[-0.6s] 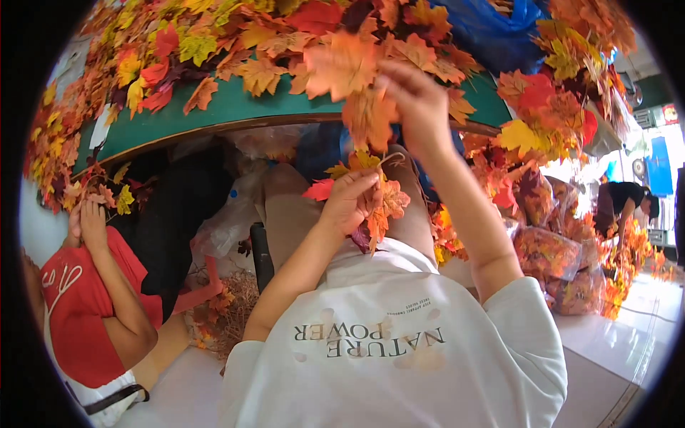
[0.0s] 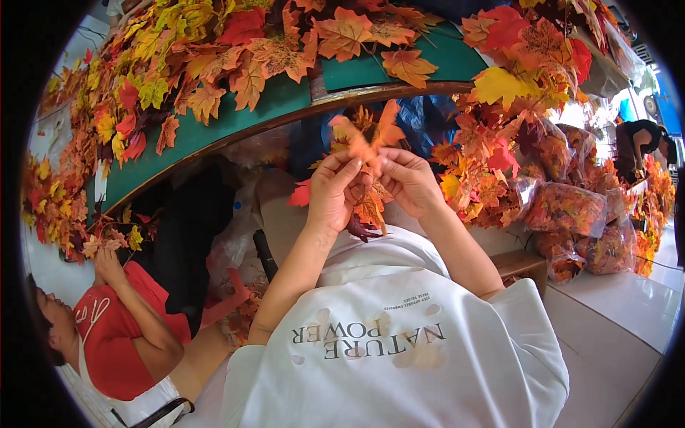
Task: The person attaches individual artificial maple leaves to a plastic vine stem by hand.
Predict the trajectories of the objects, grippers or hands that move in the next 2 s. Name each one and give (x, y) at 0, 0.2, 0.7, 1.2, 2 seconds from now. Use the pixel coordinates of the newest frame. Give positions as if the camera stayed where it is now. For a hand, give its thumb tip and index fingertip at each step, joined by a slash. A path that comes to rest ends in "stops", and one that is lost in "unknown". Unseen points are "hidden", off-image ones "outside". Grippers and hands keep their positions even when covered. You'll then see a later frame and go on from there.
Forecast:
orange maple leaf sprig: (367, 139) (344, 177) (374, 132) (371, 133) (373, 139)
left hand: (353, 164)/(357, 154) (338, 163)/(352, 155) (365, 165)/(366, 158) (368, 163)/(366, 160) (372, 166)/(372, 160)
right hand: (388, 152)/(384, 146) (370, 176)/(368, 170) (389, 148)/(382, 148) (385, 147)/(374, 152) (378, 160)/(382, 150)

